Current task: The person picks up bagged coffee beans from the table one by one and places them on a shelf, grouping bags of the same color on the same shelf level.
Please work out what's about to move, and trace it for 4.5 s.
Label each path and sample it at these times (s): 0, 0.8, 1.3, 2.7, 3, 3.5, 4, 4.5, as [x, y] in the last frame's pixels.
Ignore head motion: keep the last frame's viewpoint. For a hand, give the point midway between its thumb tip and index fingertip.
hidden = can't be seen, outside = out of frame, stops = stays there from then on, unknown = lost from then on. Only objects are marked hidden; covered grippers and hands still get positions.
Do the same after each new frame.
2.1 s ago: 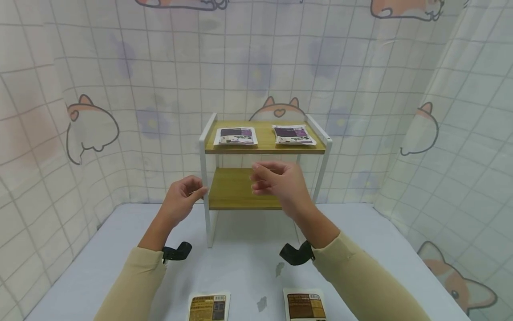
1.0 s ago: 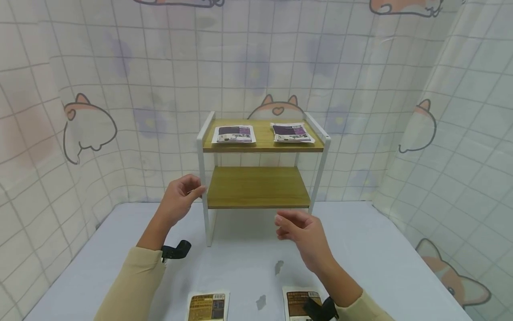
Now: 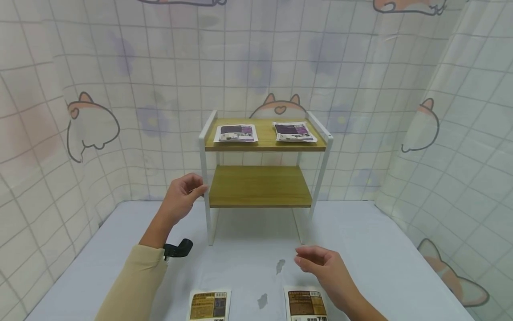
right hand: [293, 250] [304, 272] [309, 281] [306, 300] stops

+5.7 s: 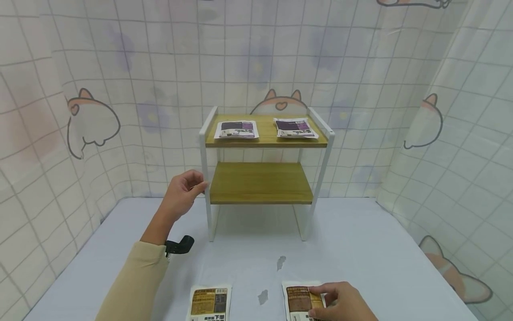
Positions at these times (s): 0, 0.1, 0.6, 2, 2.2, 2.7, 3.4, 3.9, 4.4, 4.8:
yellow-brown and white coffee bag: [305, 304] [305, 304] [305, 304] [299, 304] [297, 303] [297, 302] [293, 292] [291, 286] [289, 276] [289, 268]
right hand: [306, 296] [306, 296] [305, 295] [301, 296] [301, 297] [300, 297] [296, 283] [294, 276] [292, 267] [292, 260]

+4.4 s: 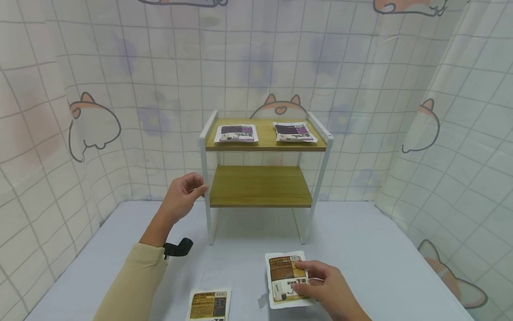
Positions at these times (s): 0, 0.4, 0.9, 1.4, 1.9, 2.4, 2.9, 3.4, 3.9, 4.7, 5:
yellow-brown and white coffee bag: [289, 279] [288, 272] [287, 264] [287, 257] [289, 250] [289, 242] [290, 235] [290, 229] [291, 222] [290, 216] [290, 214]
right hand: [291, 270] [291, 263] [290, 257] [291, 250] [292, 243] [293, 237] [294, 229] [294, 224] [294, 218] [294, 211] [294, 210]

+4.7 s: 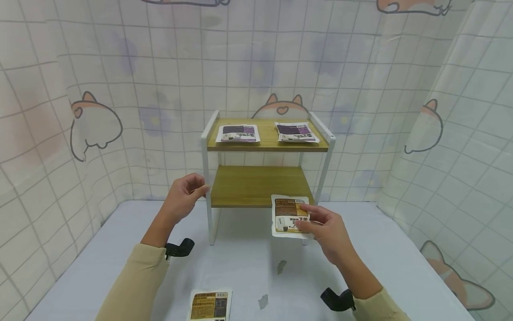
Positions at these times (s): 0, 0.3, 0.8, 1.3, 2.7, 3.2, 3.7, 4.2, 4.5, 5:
yellow-brown and white coffee bag: [292, 217] [292, 215] [293, 213] [291, 210] [291, 204] [291, 203] [292, 202] stops

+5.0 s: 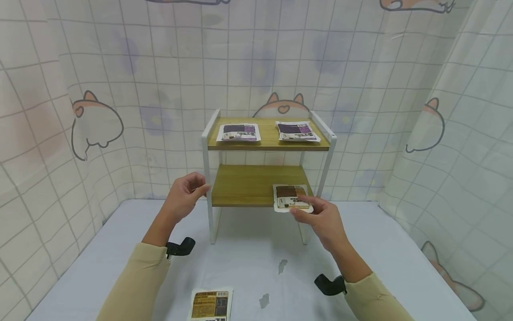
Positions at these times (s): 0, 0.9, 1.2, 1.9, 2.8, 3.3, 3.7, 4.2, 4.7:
yellow-brown and white coffee bag: [293, 198] [291, 196] [291, 195] [290, 193] [289, 192] [289, 191] stops

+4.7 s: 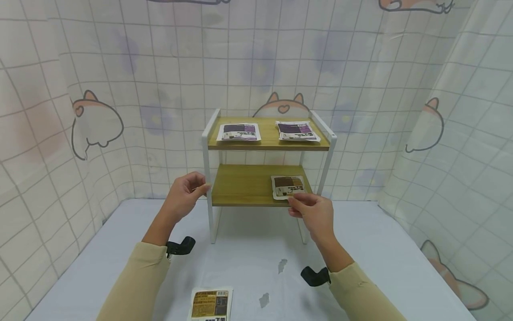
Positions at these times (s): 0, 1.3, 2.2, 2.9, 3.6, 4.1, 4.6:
right hand: [288, 196] [269, 226] [234, 269] [224, 290] [217, 296] stops

